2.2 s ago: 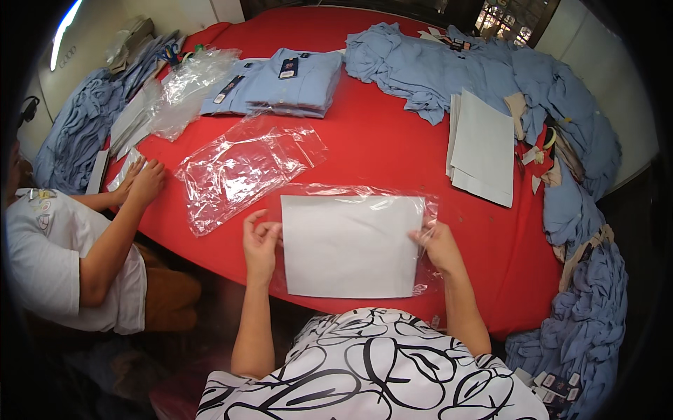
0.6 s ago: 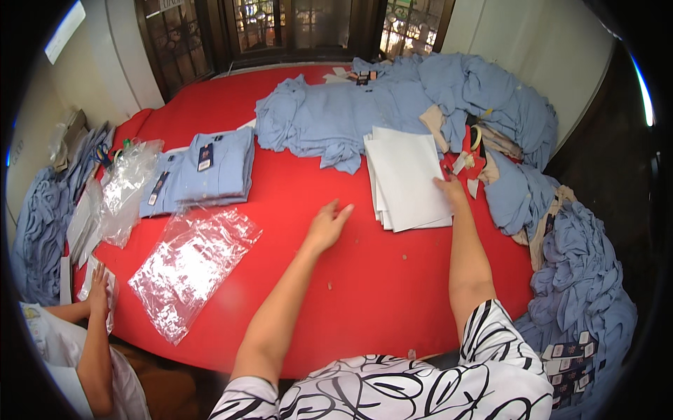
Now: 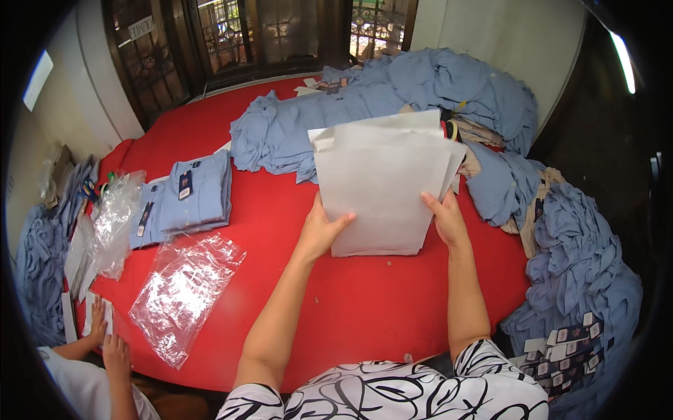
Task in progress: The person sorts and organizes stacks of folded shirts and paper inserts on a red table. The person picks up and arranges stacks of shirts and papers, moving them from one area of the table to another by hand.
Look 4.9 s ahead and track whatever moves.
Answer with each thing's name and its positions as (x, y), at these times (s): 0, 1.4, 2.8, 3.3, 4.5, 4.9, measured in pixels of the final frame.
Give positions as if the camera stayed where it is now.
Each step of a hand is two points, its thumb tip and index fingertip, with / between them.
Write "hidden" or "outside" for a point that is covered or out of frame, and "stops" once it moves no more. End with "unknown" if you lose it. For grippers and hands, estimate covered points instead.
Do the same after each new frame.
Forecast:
thick stack of paper inserts: (383, 185) (398, 264) (383, 291) stops
left hand: (354, 214)/(334, 186) (413, 290)/(380, 253) (399, 308)/(394, 285) (400, 311)/(392, 281) stops
right hand: (421, 197)/(427, 174) (408, 268)/(405, 244) (399, 294)/(397, 279) (398, 296)/(401, 279) (401, 295)/(404, 285) (405, 290)/(402, 288)

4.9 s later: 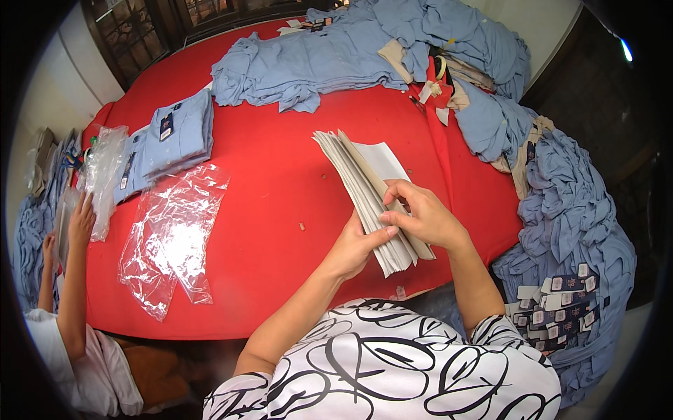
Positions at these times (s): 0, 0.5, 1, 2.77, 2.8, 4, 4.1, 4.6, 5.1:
thick stack of paper inserts: (373, 201) (374, 201) (376, 199) (423, 167) (425, 164) (413, 180) (406, 183) (379, 192) (397, 182)
left hand: (394, 229)/(385, 199) (397, 232)/(383, 196) (400, 230)/(385, 194) (450, 193)/(403, 164) (452, 191)/(404, 164) (403, 212)/(395, 182) (381, 222)/(380, 193) (382, 204)/(377, 184) (409, 194)/(388, 173)
right hand: (395, 209)/(392, 206) (397, 205)/(391, 198) (395, 212)/(393, 200) (445, 179)/(435, 161) (446, 179)/(437, 160) (451, 190)/(438, 161) (465, 187)/(448, 161) (466, 203)/(466, 190) (423, 208)/(419, 171)

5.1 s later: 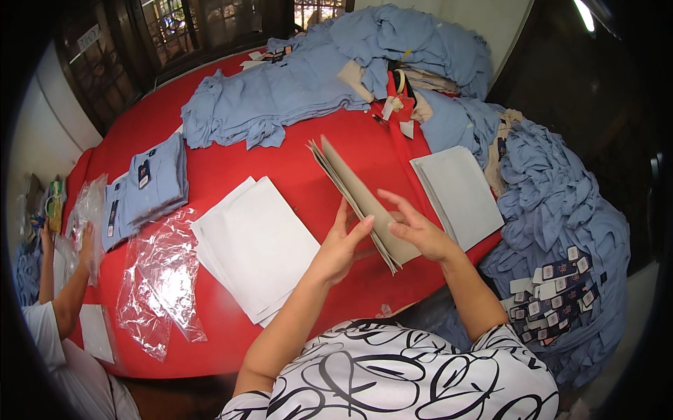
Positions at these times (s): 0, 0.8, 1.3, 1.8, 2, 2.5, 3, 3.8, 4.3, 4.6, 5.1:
thick stack of paper inserts: (363, 205) (360, 215) (358, 212) (360, 211) (359, 210) (354, 214) (361, 203) (453, 193) stops
thin stack of large paper inserts: (256, 248) (256, 248) (256, 248) (256, 248) (256, 248) (256, 248) (256, 248) (253, 248) (282, 229) (280, 228) (290, 227)
left hand: (371, 217)/(352, 198) (360, 241)/(352, 211) (361, 240)/(354, 211) (365, 240)/(358, 210) (366, 240)/(358, 209) (369, 237)/(365, 210) (371, 228)/(358, 214) (230, 265)/(231, 257) (286, 221)/(256, 196) (273, 224)/(258, 202) (268, 225)/(261, 205)
right hand: (388, 228)/(380, 192) (385, 233)/(383, 231) (380, 240)/(375, 218) (388, 235)/(375, 218) (385, 238)/(376, 225) (382, 242)/(373, 218) (388, 253)/(374, 231) (318, 238)/(327, 212) (321, 210)/(314, 192) (304, 220)/(299, 196) (297, 227)/(293, 208)

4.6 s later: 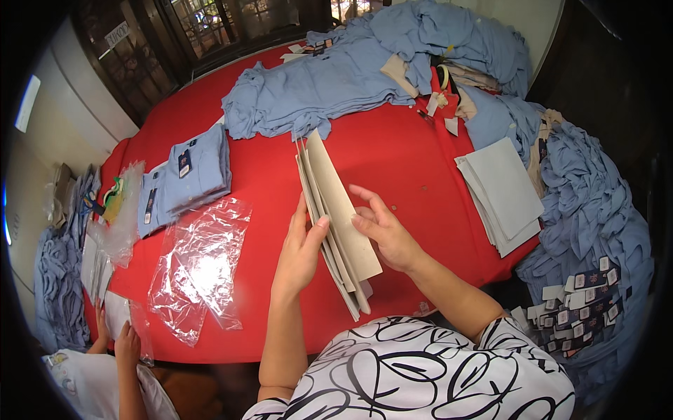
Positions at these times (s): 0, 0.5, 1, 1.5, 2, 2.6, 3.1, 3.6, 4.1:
thin stack of large paper inserts: (336, 223) (351, 221) (354, 217) (355, 217) (375, 219) (494, 182) (495, 185) hidden hidden
white paper insert sheet: hidden hidden hidden (213, 282) (213, 282) (220, 279) (298, 232) (494, 182) (493, 189)
left hand: (323, 218)/(307, 194) (318, 218)/(310, 197) (327, 223)/(311, 200) (324, 222)/(316, 200) (269, 232)/(251, 216) (198, 267)/(182, 258) (226, 249)/(225, 244) (329, 381)/(328, 367) (251, 315)/(248, 305)
right hand: (355, 214)/(349, 190) (349, 221)/(344, 202) (351, 222)/(347, 208) (348, 225)/(350, 209) (420, 217)/(398, 178) (484, 210)/(486, 186) (354, 281)/(354, 238) (516, 200)/(514, 183) (509, 187)/(519, 180)

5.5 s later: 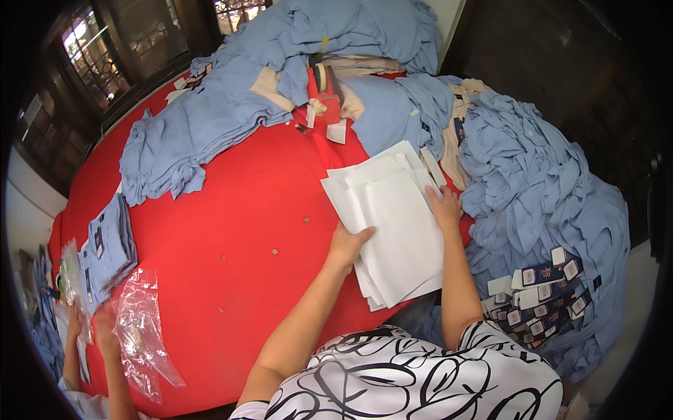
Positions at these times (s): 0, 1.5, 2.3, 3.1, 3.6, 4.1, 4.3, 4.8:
thick stack of paper inserts: (387, 224) (373, 91) (391, 95) (399, 91) stops
handwritten note card: hidden hidden hidden hidden hidden (47, 232) (124, 235) (177, 257)
left hand: (372, 227)/(356, 217) (345, 183)/(317, 153) unknown
right hand: (425, 194)/(443, 192) (423, 130)/(422, 113) (416, 103)/(428, 88) (296, 262)/(292, 259) (303, 258)/(298, 254) (294, 251)/(291, 246) (300, 181)/(305, 164) (299, 179)/(303, 164)

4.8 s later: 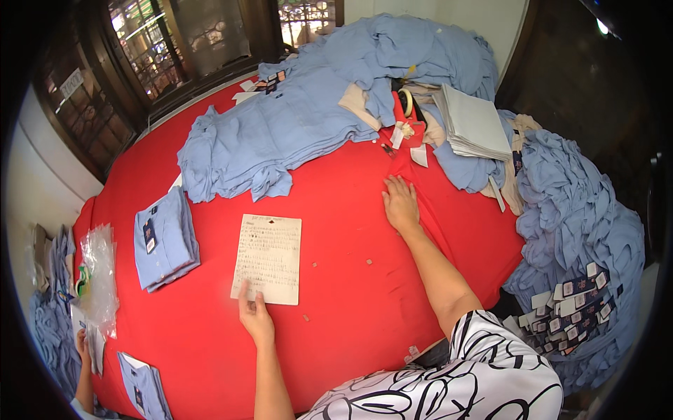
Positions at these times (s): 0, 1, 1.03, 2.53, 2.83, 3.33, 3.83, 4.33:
handwritten note card: (267, 259) (287, 259) (287, 260) (240, 247) (291, 254) (301, 263) (306, 272) (308, 268)
left hand: (260, 294)/(248, 281) (264, 295)/(254, 280) (265, 295)/(254, 280) (249, 299)/(251, 292) (270, 297)/(269, 281) (269, 293)/(261, 279) (273, 299)/(276, 291) (276, 291)/(277, 284)
right hand: (385, 194)/(388, 181) (387, 191)/(387, 181) (387, 191)/(387, 181) (384, 193)/(385, 183) (385, 193)/(385, 184) (384, 195)/(386, 184) (387, 194)/(388, 185) (393, 162)/(394, 155)

